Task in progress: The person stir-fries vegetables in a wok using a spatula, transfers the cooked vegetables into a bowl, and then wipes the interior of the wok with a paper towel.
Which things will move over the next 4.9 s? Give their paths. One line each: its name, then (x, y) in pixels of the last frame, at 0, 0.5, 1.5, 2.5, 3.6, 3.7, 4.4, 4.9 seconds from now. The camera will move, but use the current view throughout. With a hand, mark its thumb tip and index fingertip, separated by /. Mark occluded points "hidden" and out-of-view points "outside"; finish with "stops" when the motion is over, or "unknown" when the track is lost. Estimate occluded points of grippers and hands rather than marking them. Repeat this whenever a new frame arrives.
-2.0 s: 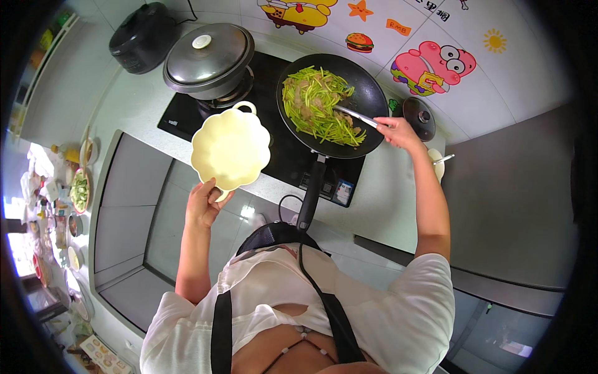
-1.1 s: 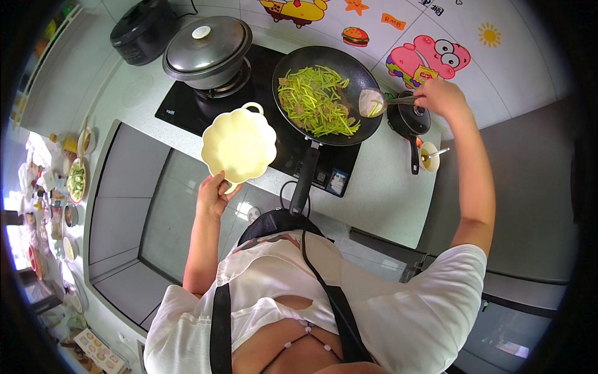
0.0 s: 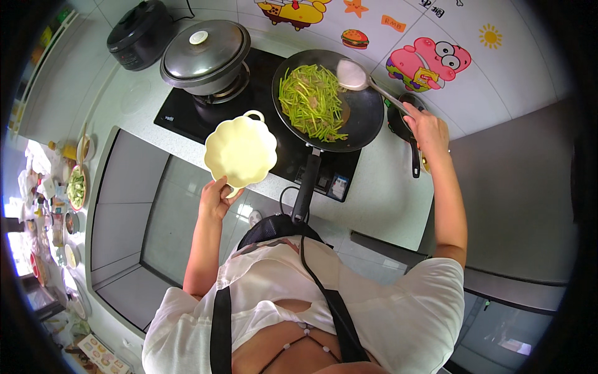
cream scalloped bowl: (240, 152) (239, 153) (230, 149) (229, 145) (259, 122) (267, 116) (281, 102) (260, 108)
metal spatula: (376, 87) (357, 101) (347, 121) (373, 114) (375, 90) (371, 85) (353, 89) (403, 121)
stir-fried green vegetables with meat: (312, 101) (311, 111) (310, 106) (321, 106) (326, 91) (324, 86) (335, 116) (335, 116)
left hand: (225, 178)/(230, 177) (225, 179)/(229, 179) (213, 177)/(219, 177) (210, 175)/(215, 177) (239, 147)/(243, 150) (246, 142)/(248, 143) (255, 128)/(255, 128) (232, 139)/(235, 137)
right hand: (407, 119)/(408, 106) (394, 127)/(391, 112) (377, 134)/(371, 129) (411, 134)/(404, 128) (429, 119)/(419, 108) (427, 119)/(417, 106) (408, 155)/(413, 137) (431, 130)/(428, 119)

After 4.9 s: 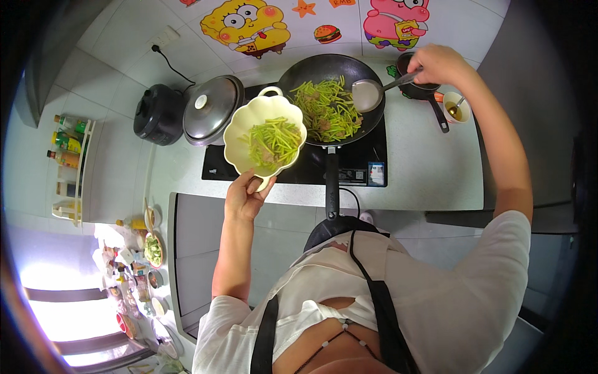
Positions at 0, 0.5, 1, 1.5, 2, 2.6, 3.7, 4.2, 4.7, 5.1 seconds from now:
cream scalloped bowl: (264, 137) (256, 151) (253, 144) (262, 132) (279, 119) (282, 122) (249, 158) (259, 145) (276, 135) (281, 138)
metal spatula: (392, 84) (376, 109) (351, 114) (371, 87) (338, 76) (336, 54) (342, 103) (365, 100) (357, 79) (325, 83)
stir-fried green vegetables with meat: (327, 110) (319, 109) (315, 101) (316, 96) (269, 109) (288, 127) (257, 165) (268, 151) (282, 140) (284, 139)
left hand: (253, 170)/(255, 167) (247, 184)/(250, 182) (242, 176)/(244, 174) (250, 162)/(253, 163) (268, 143)/(268, 145) (270, 150)/(274, 149) (244, 192)/(245, 191) (252, 177)/(251, 176) (264, 163)/(267, 164) (269, 163)/(272, 162)
right hand: (422, 77)/(415, 68) (406, 99)/(399, 95) (384, 120)/(378, 114) (419, 91)/(410, 84) (405, 82)/(389, 64) (413, 72)/(399, 52) (372, 106)/(366, 99) (407, 109)/(400, 100) (423, 89)/(411, 70) (408, 101)/(391, 79)

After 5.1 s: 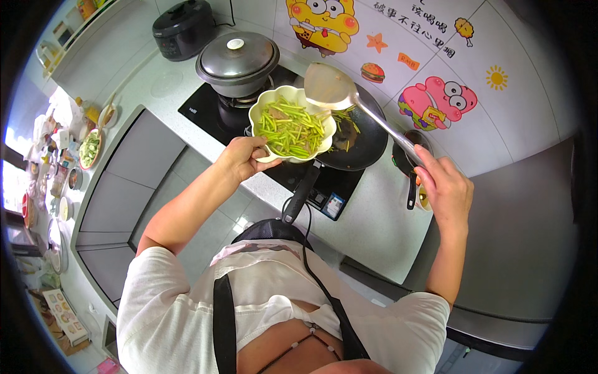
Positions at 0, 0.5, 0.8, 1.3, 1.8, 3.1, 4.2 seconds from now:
cream scalloped bowl: (292, 125) (273, 125) (248, 130) (248, 133) (254, 136) (270, 126) (277, 130)
metal spatula: (372, 114) (398, 141) (372, 107) (375, 130) (399, 137) (367, 144) (351, 116)
stir-fried green vegetables with meat: (291, 128) (274, 130) (248, 136) (250, 139) (255, 142) (271, 131) (279, 133)
left hand: (266, 138)/(269, 140) (247, 146)/(248, 147) (224, 157)/(227, 156) (224, 158)/(228, 158) (228, 161)/(233, 162) (242, 146)/(243, 148) (252, 147)/(253, 149)
right hand: (420, 171)/(422, 149) (423, 155)/(425, 148) (397, 123)/(400, 117) (415, 157)/(411, 145) (427, 129)/(427, 132) (397, 167)/(395, 161) (407, 168)/(409, 149)

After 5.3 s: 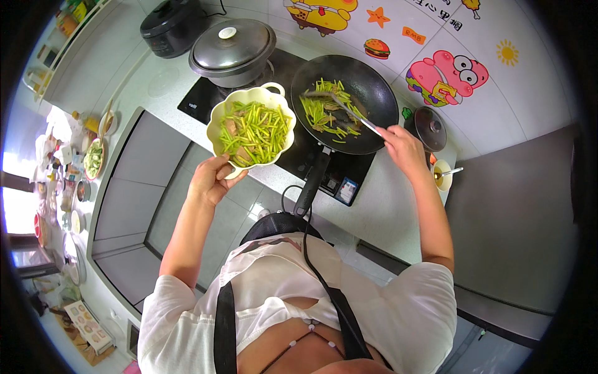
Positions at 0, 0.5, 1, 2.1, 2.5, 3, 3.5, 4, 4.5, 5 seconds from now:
cream scalloped bowl: (250, 128) (251, 127) (260, 122) (352, 182) (362, 180) (370, 174) (364, 175) stops
metal spatula: (349, 110) (366, 98) (375, 142) (354, 79) (350, 84) (350, 84) (344, 90) (355, 70) (323, 94) (407, 143)
black wok: (344, 105) (344, 105) (344, 105) (344, 105) (344, 105) (344, 105) (290, 68) (288, 65) (317, 65) (328, 91)
stir-fried green vegetables with meat: (253, 133) (255, 132) (263, 128) (351, 183) (360, 181) (368, 175) stops
left hand: (228, 156)/(230, 156) (227, 154)/(229, 153) (232, 150)/(235, 149) (318, 204)/(314, 205) (332, 192)/(331, 191) (325, 172)/(330, 177) (245, 140)/(264, 158) (272, 170)/(263, 173) (304, 201)/(292, 204) (322, 223)/(309, 227)
right hand: (391, 143)/(382, 128) (386, 136)/(383, 120) (392, 191)/(395, 173) (440, 105)/(431, 94) (446, 198)/(440, 188) (464, 188)/(460, 179) (378, 103)/(385, 118) (376, 122)/(381, 101) (370, 152)/(364, 125) (440, 210)/(440, 188)

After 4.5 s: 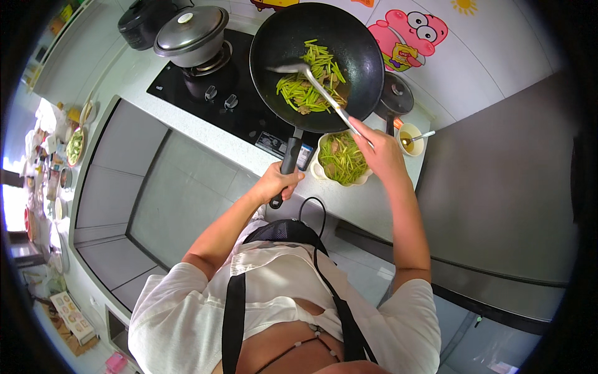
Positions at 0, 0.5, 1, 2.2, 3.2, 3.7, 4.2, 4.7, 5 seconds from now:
metal spatula: (324, 93) (384, 133) (386, 140) (376, 170) (396, 188) (383, 153) (383, 176) (390, 170) (377, 161)
black wok: (317, 68) (324, 90) (327, 94) (341, 94) (338, 95) (339, 93) (339, 94) (344, 90) (345, 90)
left hand: (303, 176)/(293, 179) (315, 194)/(305, 198) (312, 199)/(303, 203) (315, 194)/(308, 196) (309, 197)/(302, 199) (308, 200)/(300, 201) (307, 195)/(298, 196) (312, 194)/(304, 194) (312, 194)/(305, 196)
right hand: (358, 138)/(355, 119) (408, 182)/(408, 166) (406, 183)/(406, 168) (403, 221)/(405, 205) (414, 231)/(417, 217) (400, 194)/(403, 180) (402, 215)/(404, 201) (407, 214)/(408, 200) (396, 204)/(398, 189)

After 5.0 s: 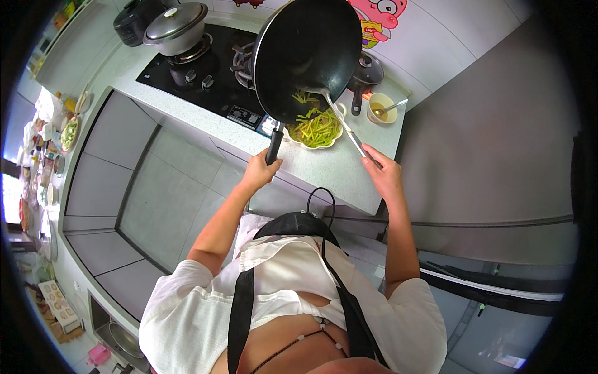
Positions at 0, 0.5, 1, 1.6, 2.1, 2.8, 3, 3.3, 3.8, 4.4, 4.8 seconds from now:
metal spatula: (340, 118) (359, 144) (350, 118) (367, 142) (364, 142) (356, 66) (351, 60) (341, 95) (358, 52) (337, 105) (347, 131)
black wok: (307, 60) (308, 59) (306, 58) (325, 54) (328, 51) (309, 43) (306, 40) (302, 38) (309, 40) (303, 45) (306, 47)
left hand: (280, 160)/(273, 162) (280, 157)/(272, 158) (274, 159)/(266, 161) (268, 154)/(260, 151) (268, 151)/(258, 148) (275, 158)/(267, 158) (268, 155)/(260, 156) (256, 149)/(248, 151) (257, 149)/(250, 150) (249, 150)/(242, 149) (252, 150)/(245, 147)
right hand: (365, 160)/(366, 146) (394, 185)/(393, 169) (379, 161)/(380, 147) (395, 190)/(397, 175) (392, 191)/(395, 175) (375, 133)/(380, 116) (367, 119)/(374, 103) (367, 148)/(372, 131) (371, 117)/(379, 101) (364, 157)/(368, 142) (378, 185)/(382, 168)

